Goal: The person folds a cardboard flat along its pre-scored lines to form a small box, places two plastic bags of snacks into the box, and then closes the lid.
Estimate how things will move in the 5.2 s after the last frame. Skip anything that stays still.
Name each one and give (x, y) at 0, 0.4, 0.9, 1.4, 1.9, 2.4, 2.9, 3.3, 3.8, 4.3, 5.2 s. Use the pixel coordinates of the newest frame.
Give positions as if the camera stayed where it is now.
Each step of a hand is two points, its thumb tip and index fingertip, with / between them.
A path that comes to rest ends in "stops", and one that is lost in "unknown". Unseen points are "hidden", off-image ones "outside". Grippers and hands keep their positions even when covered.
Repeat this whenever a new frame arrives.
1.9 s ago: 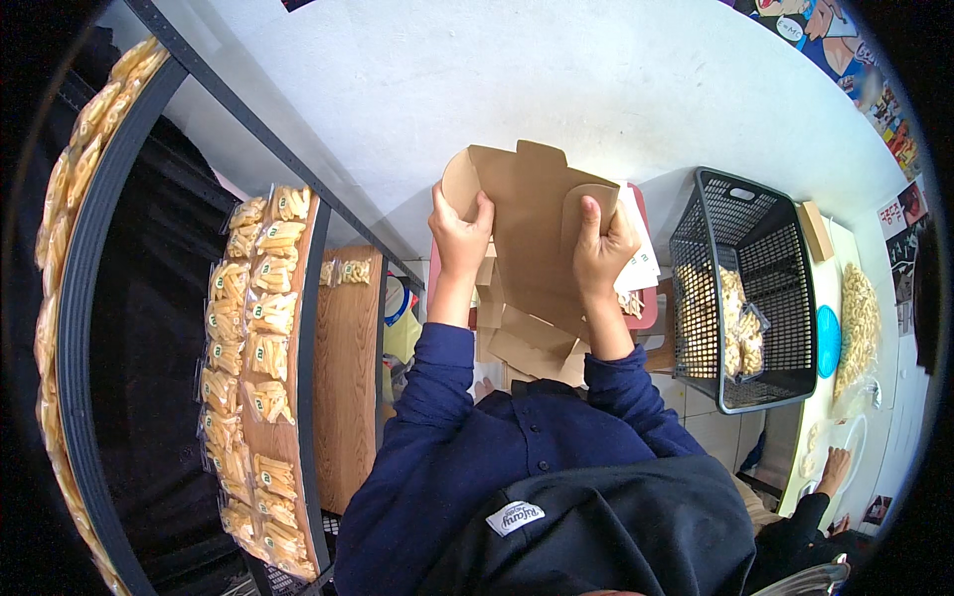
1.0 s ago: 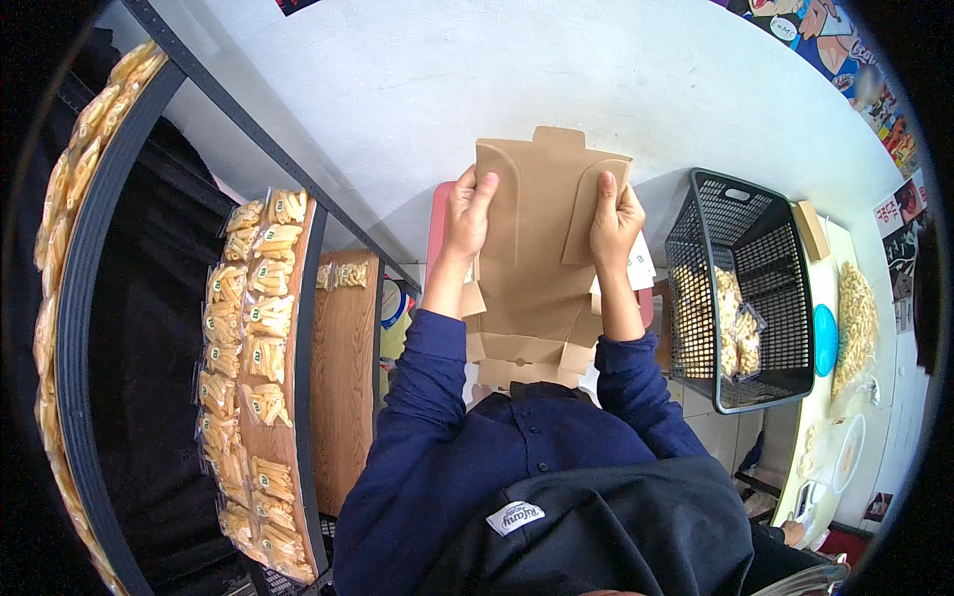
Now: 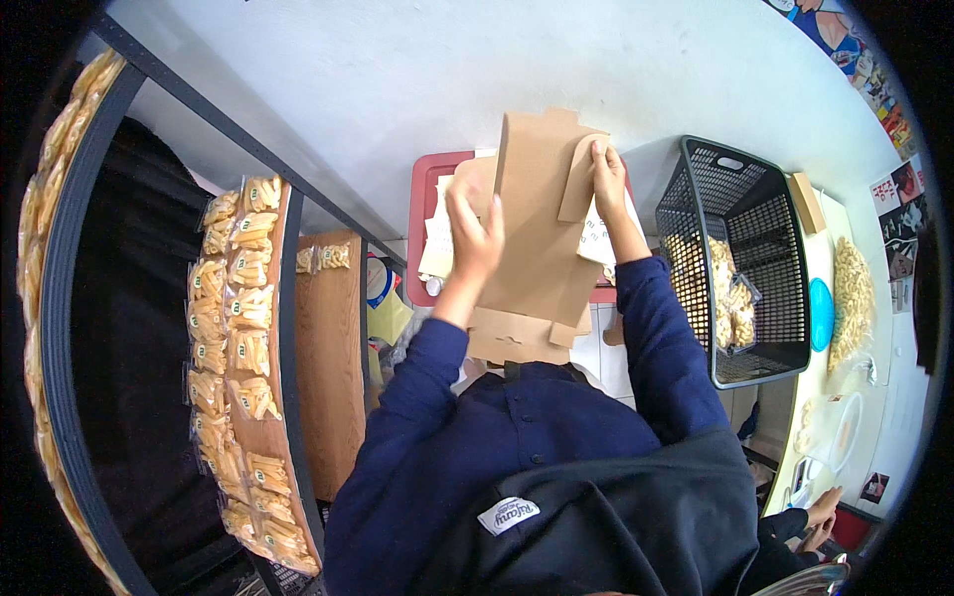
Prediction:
brown cardboard box blank: (537, 238) (536, 247) (534, 264) (540, 270) (541, 270) (543, 258) (542, 259) (530, 258) (525, 261) (511, 274) (505, 275)
left hand: (502, 202)/(481, 178) (551, 333)/(536, 288) (546, 317)/(538, 262) (562, 305)/(533, 238) (552, 309)/(550, 237) (556, 308)/(551, 238) (553, 305)/(551, 236) (551, 302)/(548, 238) (542, 291)/(535, 256) (535, 322)/(518, 284) (513, 300)/(482, 271)
right hand: (598, 140)/(584, 139) (601, 147)/(599, 157) (633, 245)/(630, 223) (637, 276)/(637, 232) (635, 274)/(638, 228) (620, 273)/(611, 212) (621, 272)/(620, 214) (595, 282)/(584, 227) (554, 314)/(526, 262) (521, 296)/(537, 251) (527, 278)/(548, 240)

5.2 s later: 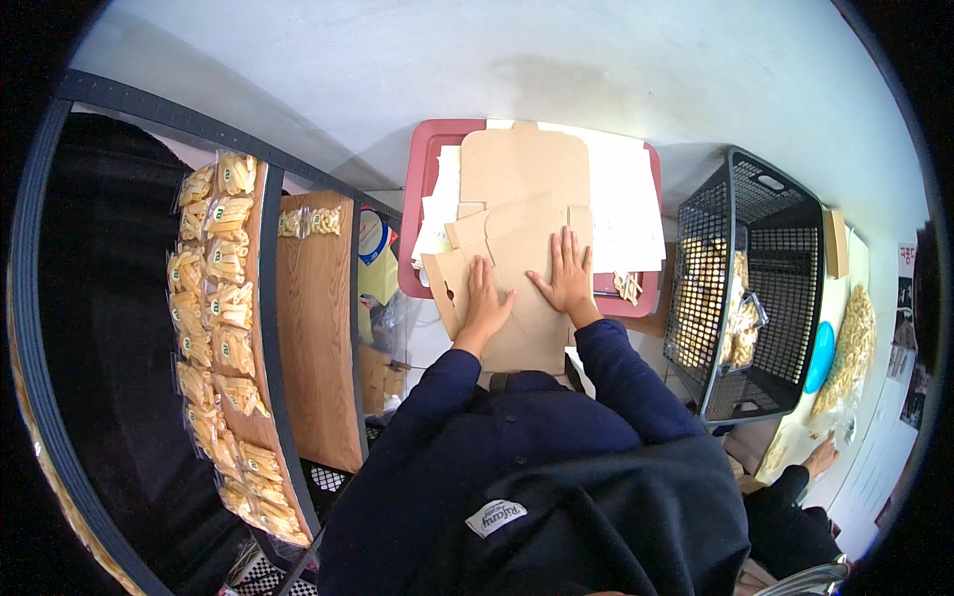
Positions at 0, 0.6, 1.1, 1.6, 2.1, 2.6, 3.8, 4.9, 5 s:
brown cardboard box blank: (507, 265) (539, 258) (545, 255) (541, 257) (533, 257) (539, 258) (505, 266) (481, 272) (480, 271)
left hand: (513, 292)/(482, 257) (555, 288)/(548, 242) (548, 307)/(532, 249) (550, 309)/(535, 252) (553, 305)/(536, 253) (551, 269)/(539, 237) (542, 277)/(537, 246) (444, 276)/(431, 243) (434, 280)/(419, 245)
right hand: (530, 272)/(558, 232) (621, 271)/(625, 243) (630, 269)/(628, 261) (645, 234)/(603, 253) unknown

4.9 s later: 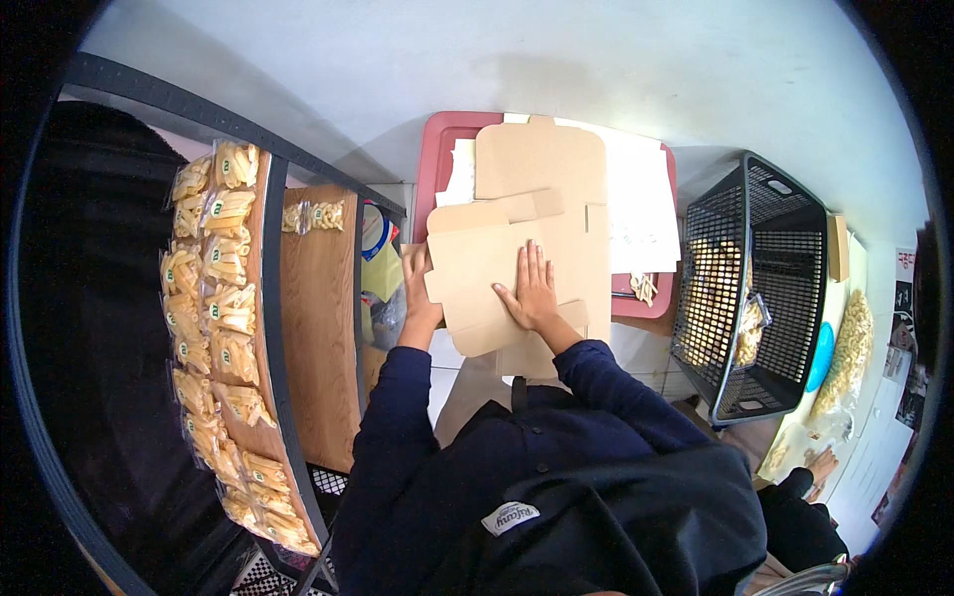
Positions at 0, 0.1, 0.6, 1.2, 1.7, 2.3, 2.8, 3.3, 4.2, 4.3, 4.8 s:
brown cardboard box blank: (496, 271) (495, 271) (491, 271) (510, 269) (537, 255) (536, 256) (536, 247) (537, 248) (538, 259) (536, 256) (532, 254)
left hand: (458, 275)/(445, 241) (447, 279)/(431, 243) (436, 274)/(403, 237) (466, 317)/(422, 282) (485, 352)/(466, 333) (448, 270)/(444, 244) (487, 233)/(483, 200) (485, 229)/(487, 204) (480, 263)/(471, 215) (469, 263)/(464, 215) (458, 336)/(455, 308)
right hand: (495, 286)/(526, 247) (493, 286)/(526, 247) (487, 289)/(524, 244) (559, 331)/(561, 291) (592, 221)/(633, 194) (593, 292)/(600, 274) (583, 243)/(585, 216) (578, 256)/(586, 209) (589, 258)/(595, 223) (594, 263)/(598, 226) (608, 276)/(593, 230)

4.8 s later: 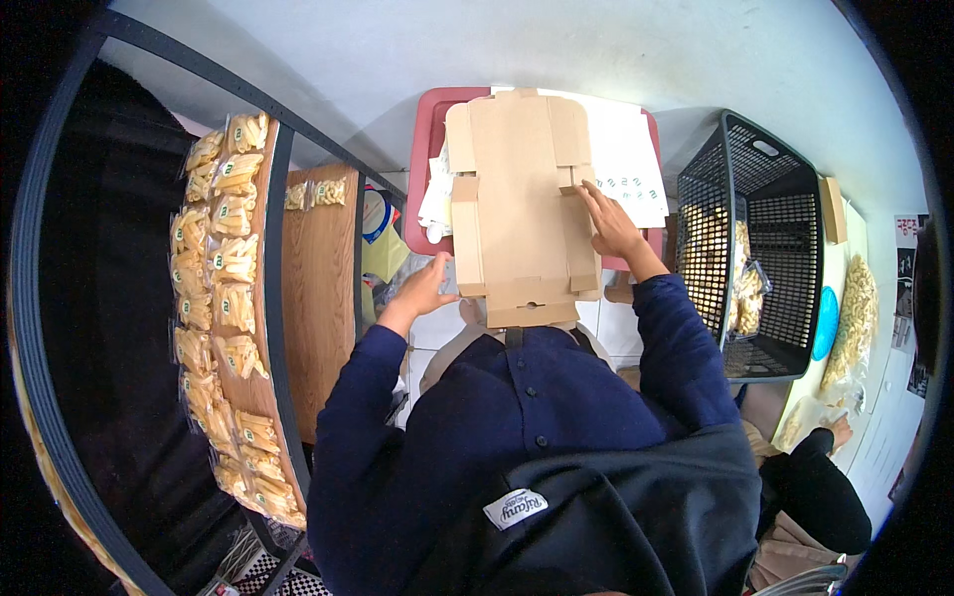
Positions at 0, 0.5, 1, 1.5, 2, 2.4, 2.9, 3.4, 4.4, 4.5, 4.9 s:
left hand: (451, 294)/(448, 266) (479, 281)/(476, 277) (491, 281)/(488, 276) (488, 279)/(486, 272) (492, 278)/(485, 270) (497, 269)/(487, 252) (511, 275)/(509, 258) (507, 276)/(504, 268) (491, 282)/(486, 267) stops
right hand: (597, 233)/(579, 187) (588, 269)/(568, 236) (563, 283)/(554, 271) (573, 293)/(561, 259) (562, 277)/(564, 260) (554, 265)/(561, 234) (543, 276)/(536, 255) (538, 271)/(534, 263) (523, 281)/(524, 270) (514, 280)/(512, 271) (497, 279)/(500, 273)

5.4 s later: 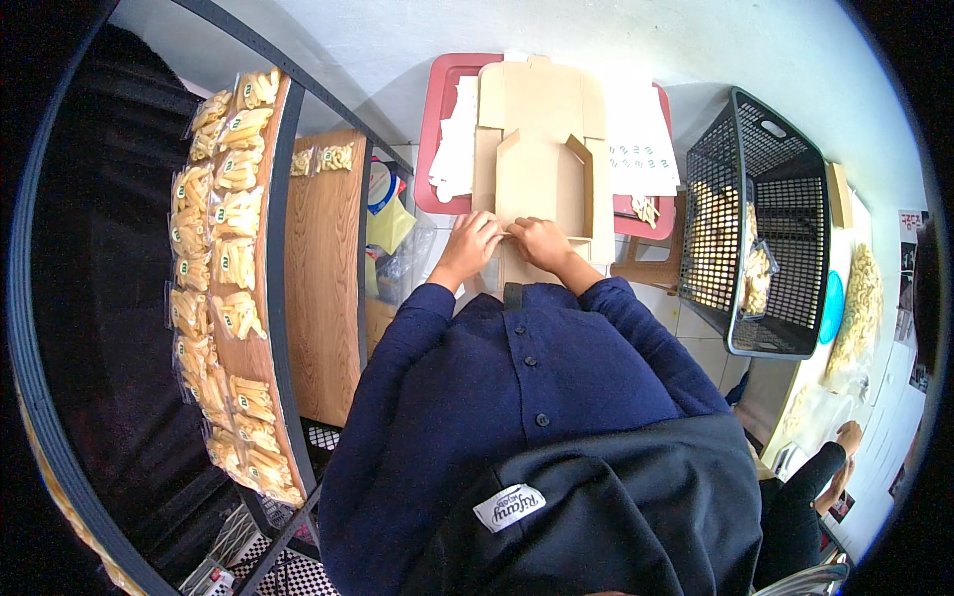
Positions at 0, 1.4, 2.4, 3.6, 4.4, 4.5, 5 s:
brown cardboard box blank: (543, 162) (555, 159) (549, 159) (533, 145) (356, 237) stops
left hand: (500, 239)/(497, 232) (527, 238)/(530, 235) (536, 241)/(540, 238) (432, 205)/(410, 196) (277, 450)/(266, 464) (265, 443)/(254, 456) (203, 358)/(202, 396)
right hand: (520, 241)/(515, 235) (566, 245)/(563, 241) (576, 244)/(572, 240) (529, 248)/(524, 219) (266, 259)/(255, 237) (245, 244)/(236, 221) (185, 302)/(188, 259)

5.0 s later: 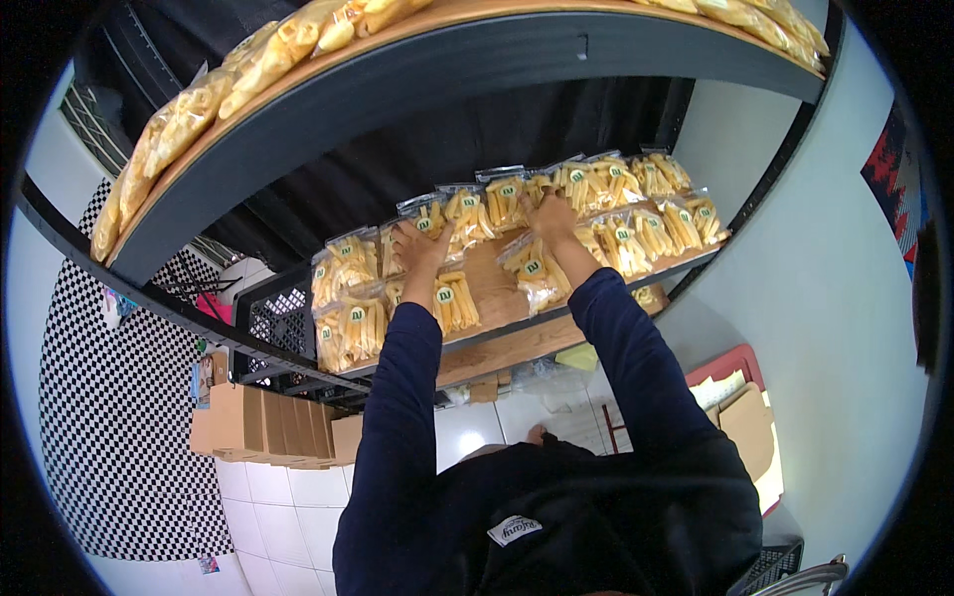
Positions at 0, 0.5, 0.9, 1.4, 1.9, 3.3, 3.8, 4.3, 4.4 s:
clear bag of snack sticks: (425, 223) (429, 224) (435, 222) (529, 228) (704, 430) (677, 470) (682, 486) (675, 487) (675, 486)
clear bag of snack sticks: (508, 200) (503, 196) (481, 208) (658, 234) (752, 526) (704, 492) (723, 524) (708, 535) (708, 530)
left hand: (452, 222)/(402, 221) (459, 237)/(398, 213) (456, 235)/(397, 206) (515, 219)/(508, 200) (708, 433)/(715, 406) (668, 488)/(692, 462) (673, 496)/(700, 482) (664, 507)/(690, 505) (661, 506)/(688, 502)
right hand: (514, 196)/(548, 187) (495, 222)/(514, 204) (489, 207)/(494, 210) (680, 241)/(654, 224) (754, 544)/(755, 526) (701, 497)/(702, 493) (720, 543)/(717, 532) (701, 548)/(698, 536) (700, 544)/(697, 535)

